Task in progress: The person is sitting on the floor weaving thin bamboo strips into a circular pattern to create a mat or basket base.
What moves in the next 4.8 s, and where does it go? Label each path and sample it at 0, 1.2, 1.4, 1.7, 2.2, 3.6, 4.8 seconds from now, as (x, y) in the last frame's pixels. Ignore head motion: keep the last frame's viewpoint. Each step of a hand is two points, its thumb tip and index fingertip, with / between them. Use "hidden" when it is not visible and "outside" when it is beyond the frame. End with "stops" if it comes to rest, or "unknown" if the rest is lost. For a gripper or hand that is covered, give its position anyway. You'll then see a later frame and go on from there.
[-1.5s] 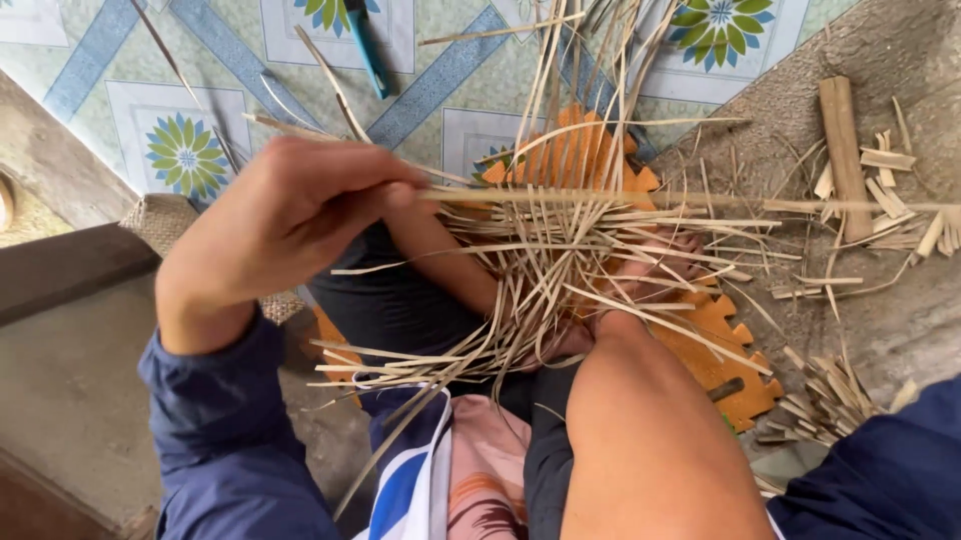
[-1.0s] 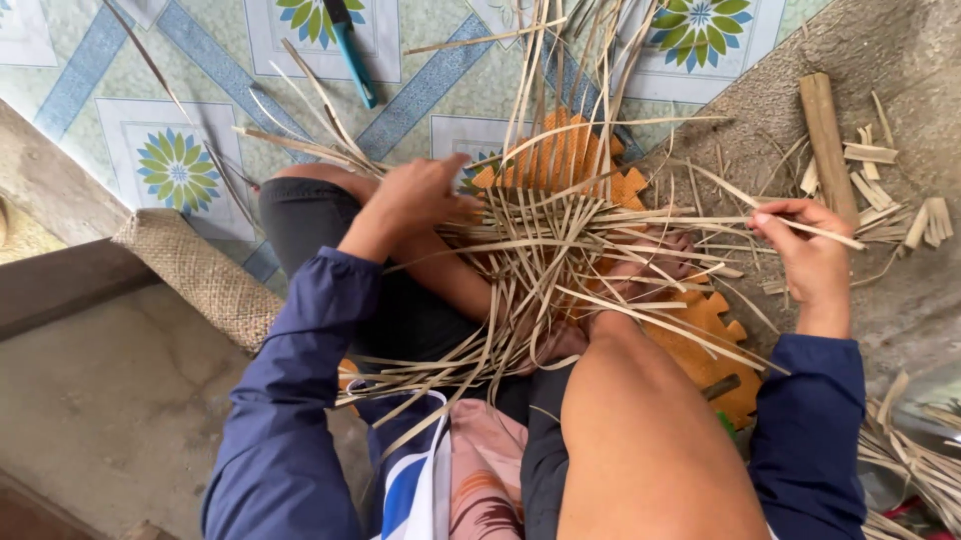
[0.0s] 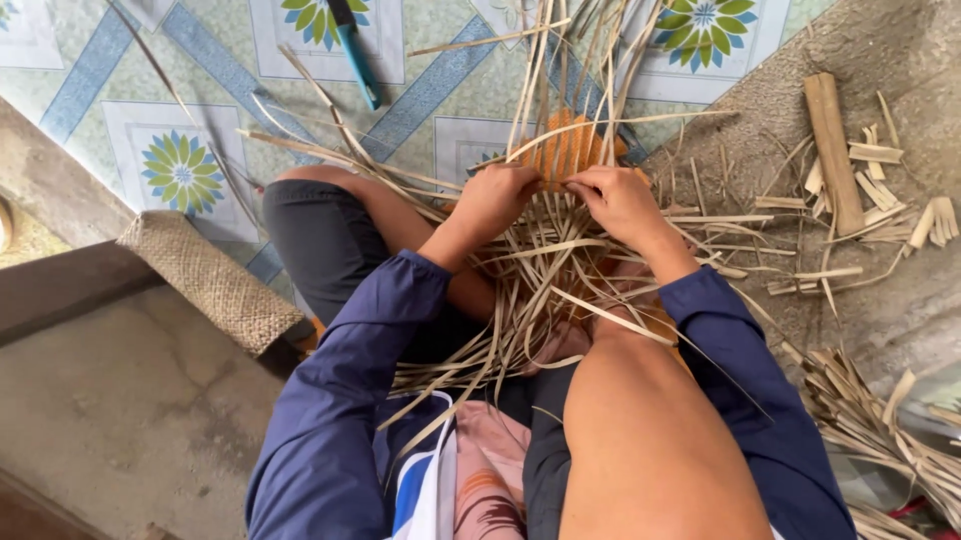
long thin bamboo strip: (608, 202) (667, 193) (756, 156) (762, 173) (757, 192) (665, 188) hidden
left hand: (538, 183)/(535, 190) (606, 258)/(604, 252) (570, 287)/(562, 289) (544, 298)/(544, 294) (531, 295)/(535, 289) (582, 213)/(578, 193) (540, 176)/(538, 181)
right hand: (574, 185)/(565, 186) (695, 181)/(697, 167) (787, 141)/(790, 132) (862, 136)/(867, 128) (923, 134)/(926, 128) (594, 195)/(594, 195) (583, 197)/(594, 195)

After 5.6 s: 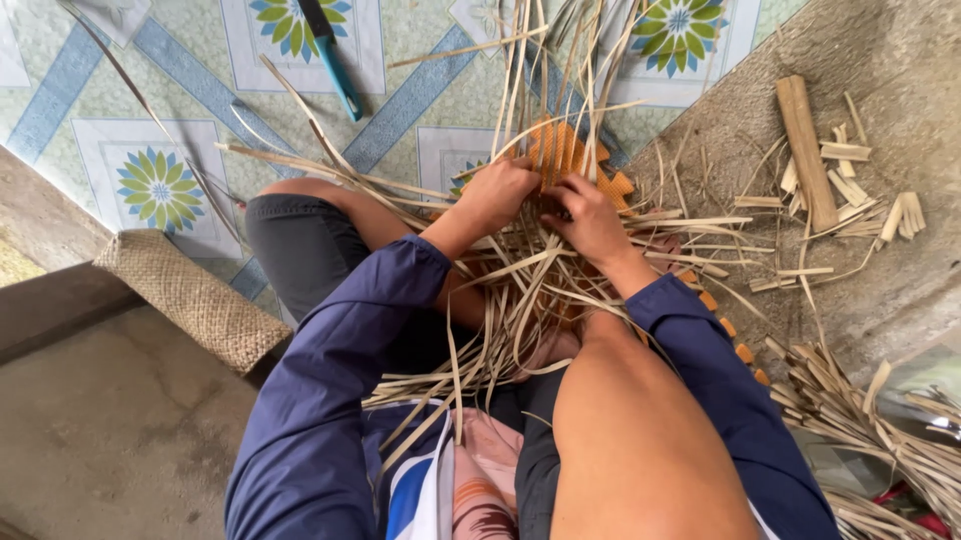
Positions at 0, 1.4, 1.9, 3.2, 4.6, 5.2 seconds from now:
partly woven bamboo strip mat: (535, 252) (540, 232) (534, 271) (541, 256) (563, 249) (547, 261)
left hand: (529, 185)/(529, 192) (388, 192)/(387, 172) (521, 215)/(528, 214) (532, 193)/(537, 196) (576, 196)/(576, 199) (536, 244)/(545, 225)
right hand: (542, 219)/(545, 195) (556, 205)/(549, 184) (535, 238)/(535, 195) (547, 216)/(544, 213) (592, 208)/(592, 192) (566, 210)/(567, 206)

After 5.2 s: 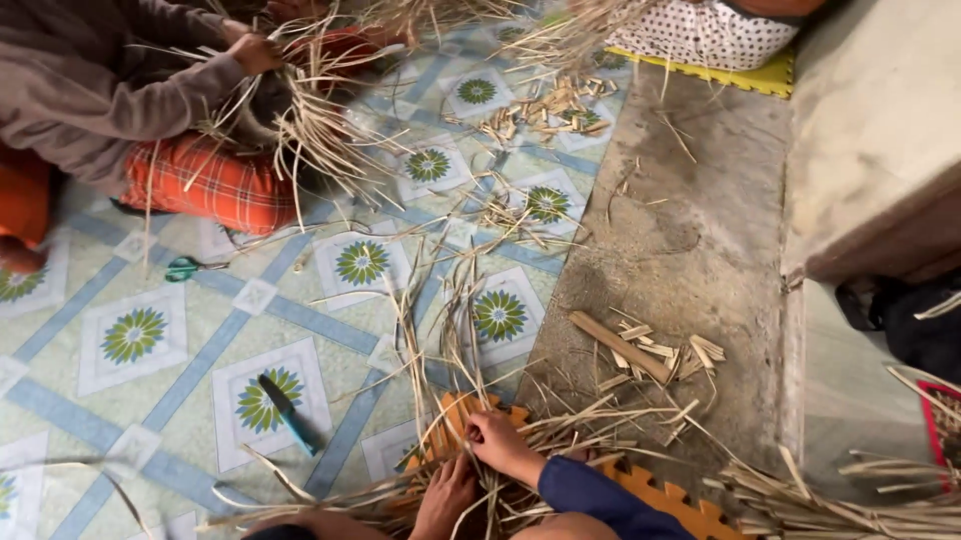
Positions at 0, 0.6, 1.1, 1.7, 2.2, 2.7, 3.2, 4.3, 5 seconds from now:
partly woven bamboo strip mat: (478, 492) (493, 494) (500, 510) (494, 508) (488, 504) (484, 499) (491, 509) (484, 512) (490, 507)
left hand: (467, 484)/(469, 464) (480, 480)/(479, 469) (480, 473)/(478, 472) (478, 473)/(471, 454) (474, 467)/(464, 437) (479, 465)/(470, 463) (470, 468)/(472, 464) (475, 465)/(471, 464) (472, 480)/(471, 470)
right hand: (473, 439)/(472, 436) (473, 386)/(457, 379) (466, 418)/(473, 406) (460, 408)/(468, 402) (453, 408)/(463, 401) (457, 430)/(458, 417) (492, 473)/(489, 462) (481, 471)/(478, 459) (480, 459)/(479, 455)

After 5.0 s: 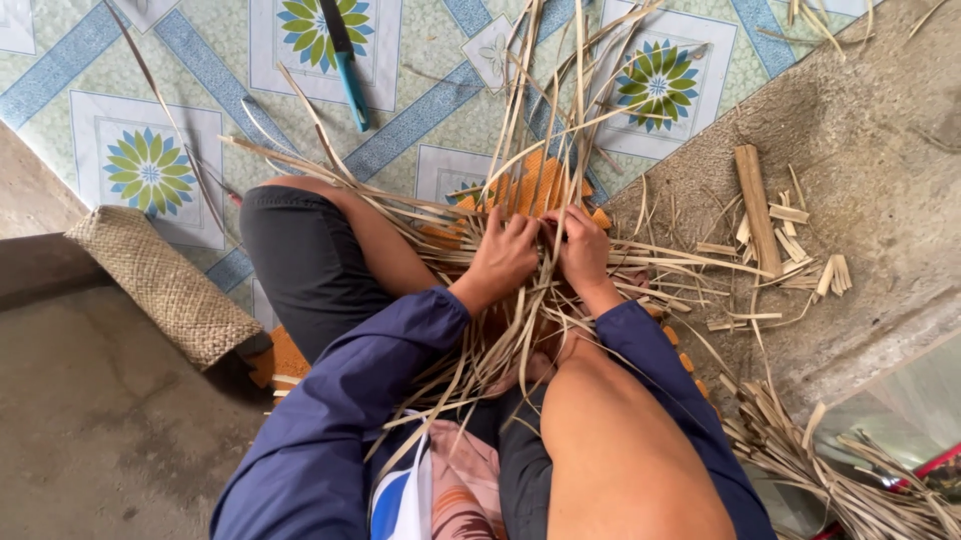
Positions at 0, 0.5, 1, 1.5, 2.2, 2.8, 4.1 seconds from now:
left hand: (526, 240)/(530, 230) (534, 256)/(533, 243) (536, 241)/(537, 238) (543, 232)/(542, 218) (539, 224)/(541, 223) (539, 240)/(537, 242) (558, 232)/(545, 227)
right hand: (542, 222)/(542, 218) (546, 211)/(552, 214) (551, 201)/(558, 191) (556, 198)/(562, 192) (550, 237)/(549, 231) (553, 219)/(553, 216) (558, 185)/(566, 184)

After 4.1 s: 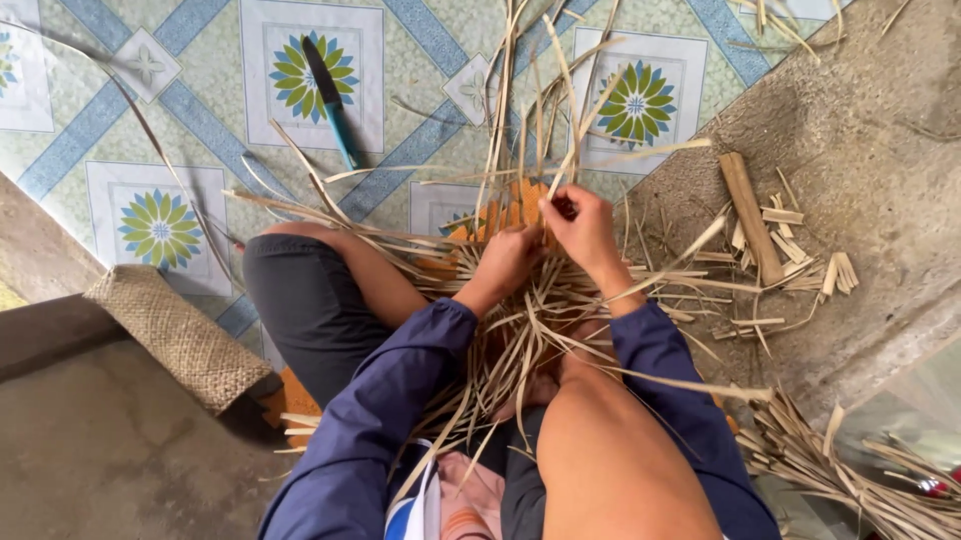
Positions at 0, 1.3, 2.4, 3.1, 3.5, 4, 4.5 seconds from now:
left hand: (547, 251)/(534, 248) (540, 268)/(541, 266) (548, 259)/(539, 247) (549, 252)/(547, 247) (543, 258)/(546, 255) (545, 276)/(550, 263) (558, 261)/(560, 256)
right hand: (542, 207)/(550, 205) (549, 248)/(553, 244) (555, 202)/(560, 200) (557, 266)/(562, 259) (554, 249)/(556, 243) (559, 230)/(560, 231) (565, 216)/(579, 202)

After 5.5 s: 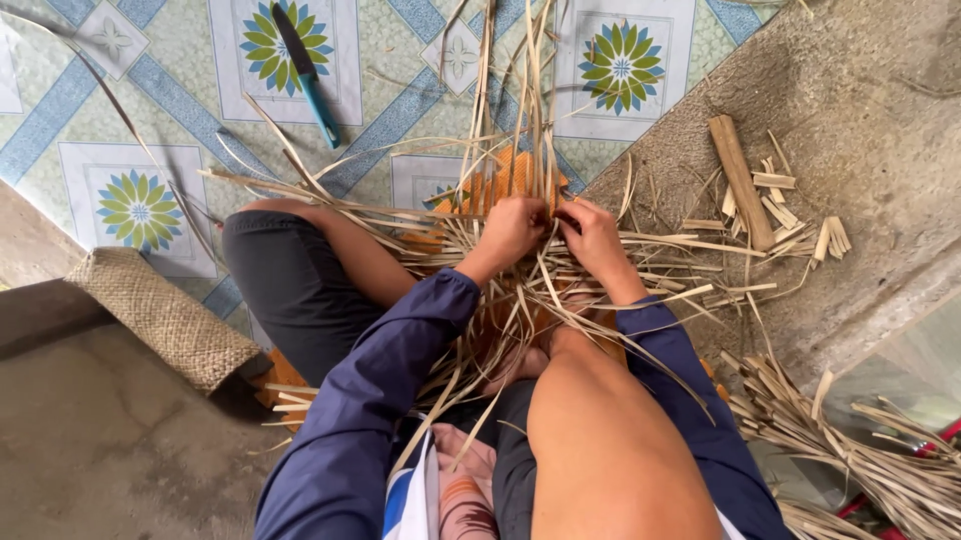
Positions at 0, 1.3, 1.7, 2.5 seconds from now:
left hand: (543, 227)/(542, 220) (561, 231)/(558, 224) (559, 232)/(558, 212) (557, 257)/(555, 254)
right hand: (558, 219)/(552, 211) (545, 188)/(547, 166) (565, 211)/(566, 204) (559, 226)/(567, 222)

